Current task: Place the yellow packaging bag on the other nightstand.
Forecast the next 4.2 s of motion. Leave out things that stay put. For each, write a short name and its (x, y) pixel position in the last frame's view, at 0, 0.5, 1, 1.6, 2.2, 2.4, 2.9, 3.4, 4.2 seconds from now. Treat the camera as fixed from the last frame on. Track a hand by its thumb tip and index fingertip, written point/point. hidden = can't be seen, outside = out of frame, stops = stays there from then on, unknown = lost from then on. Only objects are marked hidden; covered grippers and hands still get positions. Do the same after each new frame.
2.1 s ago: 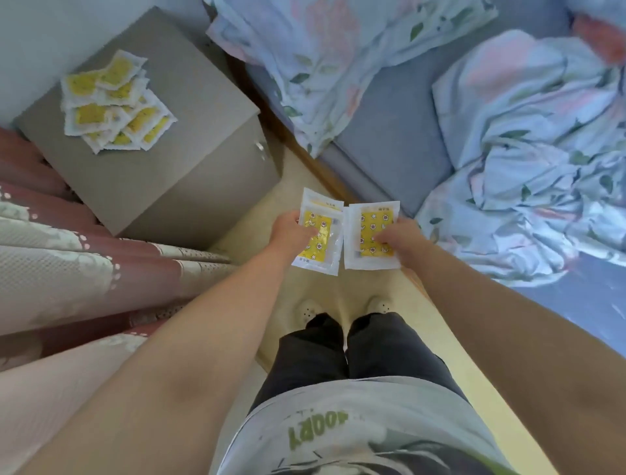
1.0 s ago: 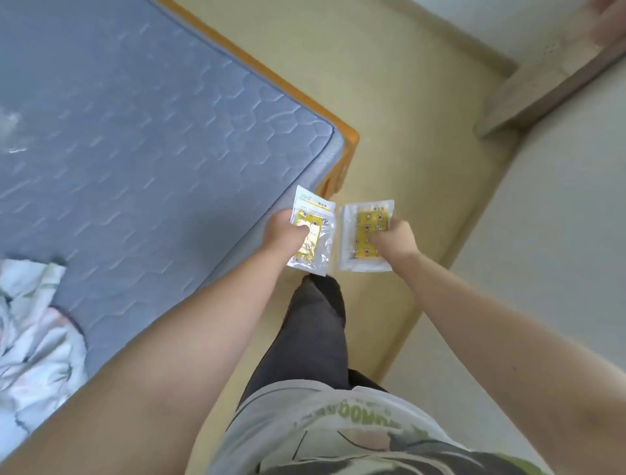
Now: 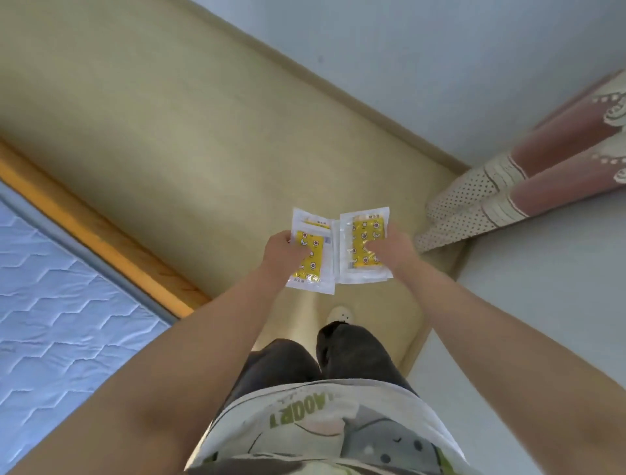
bunch of yellow and white packets: (311, 254) (217, 120) (113, 9) outside outside outside outside outside outside
bunch of yellow and white packets: (366, 244) (252, 93) outside outside outside outside outside outside outside
left hand: (304, 252)/(307, 247) (212, 114)/(209, 105) (108, 4)/outside outside outside outside outside outside outside
right hand: (371, 245)/(367, 238) (256, 94)/(248, 87) outside outside outside outside outside outside outside

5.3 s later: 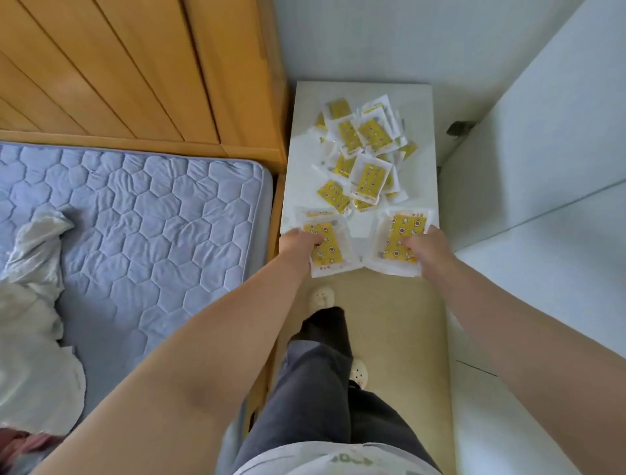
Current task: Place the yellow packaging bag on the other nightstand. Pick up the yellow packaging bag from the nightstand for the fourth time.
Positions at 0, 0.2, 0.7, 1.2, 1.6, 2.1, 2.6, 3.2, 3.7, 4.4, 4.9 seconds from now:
bunch of yellow and white packets: (326, 243) (327, 193) (341, 171) (338, 168) (338, 168) (338, 168) hidden hidden hidden hidden hidden
bunch of yellow and white packets: (401, 239) (392, 189) (378, 162) (378, 160) (378, 160) (378, 160) hidden hidden hidden hidden hidden
left hand: (323, 241)/(315, 236) (323, 189)/(321, 185) (347, 177)/(330, 146) (338, 166)/(324, 140) (318, 196)/(297, 154) outside unknown
right hand: (400, 239)/(406, 232) (395, 193)/(396, 183) (376, 164)/(397, 168) (380, 155)/(399, 151) (356, 178)/(370, 158) outside unknown

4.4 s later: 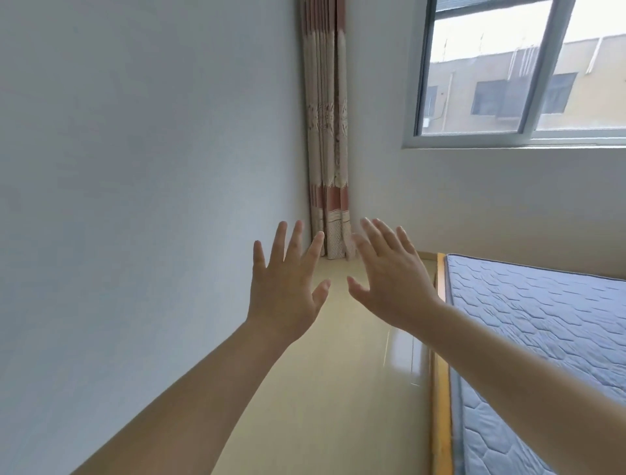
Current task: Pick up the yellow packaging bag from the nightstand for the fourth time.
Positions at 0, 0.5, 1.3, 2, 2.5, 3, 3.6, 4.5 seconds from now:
left hand: (325, 279)/(314, 241) (292, 194)/(294, 171) (359, 154)/(364, 143) (415, 138)/(420, 127) (475, 139)/(484, 129) (548, 137)/(560, 127) outside outside
right hand: (349, 279)/(357, 238) (309, 201)/(316, 180) (372, 155)/(379, 143) (423, 142)/(430, 132) (483, 141)/(492, 132) (551, 142)/(565, 134) outside outside

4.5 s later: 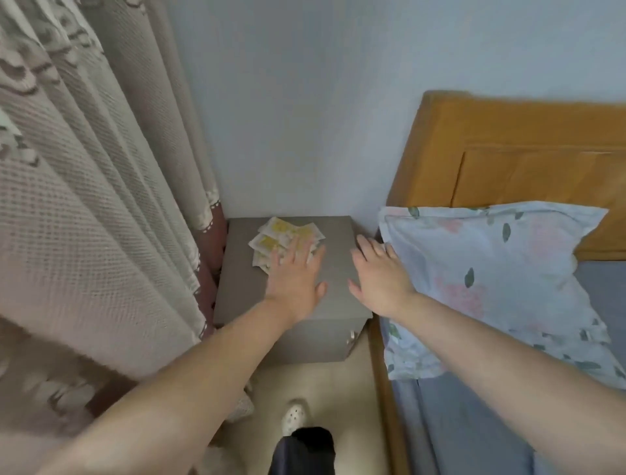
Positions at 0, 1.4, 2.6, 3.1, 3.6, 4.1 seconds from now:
bunch of yellow and white packets: (307, 235) (308, 234) (326, 245) stops
bunch of yellow and white packets: (268, 245) (268, 245) (277, 249) (275, 261) (264, 262) (258, 278)
left hand: (327, 276)/(322, 239) (292, 263)/(280, 250) (285, 256)/(281, 260) (282, 260)/(262, 250) (269, 264)/(249, 246) (254, 276)/(255, 269)
right hand: (347, 278)/(352, 245) (309, 243)/(309, 230) (328, 249)/(329, 249) stops

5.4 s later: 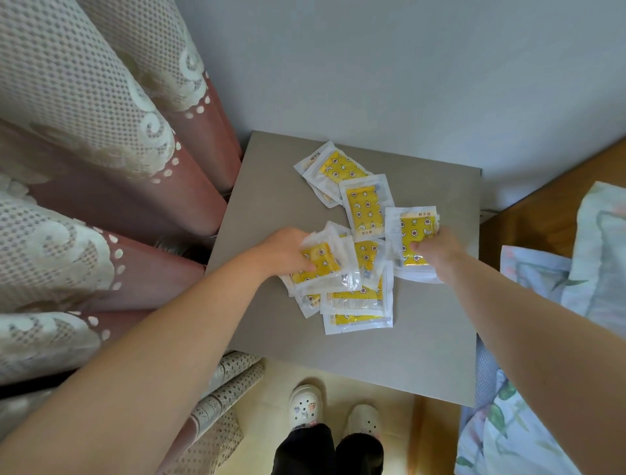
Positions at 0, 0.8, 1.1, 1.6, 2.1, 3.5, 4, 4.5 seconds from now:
bunch of yellow and white packets: (415, 240) (413, 241) (413, 240) (437, 220) (376, 197) (413, 272) (413, 273) (433, 291)
bunch of yellow and white packets: (319, 261) (346, 260) (355, 255) (313, 236) (298, 237) (331, 261) (347, 251) (374, 264)
left hand: (315, 267)/(312, 256) (345, 258)/(352, 232) (349, 244)/(353, 233) (318, 237)/(314, 227) (305, 237)/(308, 227) (338, 268)/(329, 257) (345, 256)/(341, 229) (380, 272)/(376, 244)
right hand: (413, 244)/(412, 237) (417, 244)/(409, 238) (415, 243)/(408, 236) (431, 219)/(439, 222) (384, 202)/(383, 201) (403, 270)/(410, 272) (404, 271)/(409, 274) (414, 289)/(416, 285)

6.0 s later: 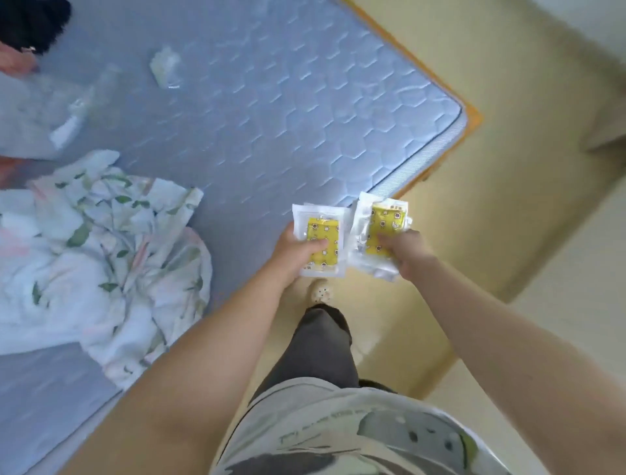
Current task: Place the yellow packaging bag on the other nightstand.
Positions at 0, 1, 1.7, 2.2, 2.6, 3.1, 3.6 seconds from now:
bunch of yellow and white packets: (381, 234) outside outside outside outside outside outside
bunch of yellow and white packets: (321, 241) (617, 53) outside outside outside outside outside
left hand: (330, 247)/(320, 230) outside/(615, 54) outside outside outside outside outside
right hand: (373, 238)/(379, 238) outside outside outside outside outside outside

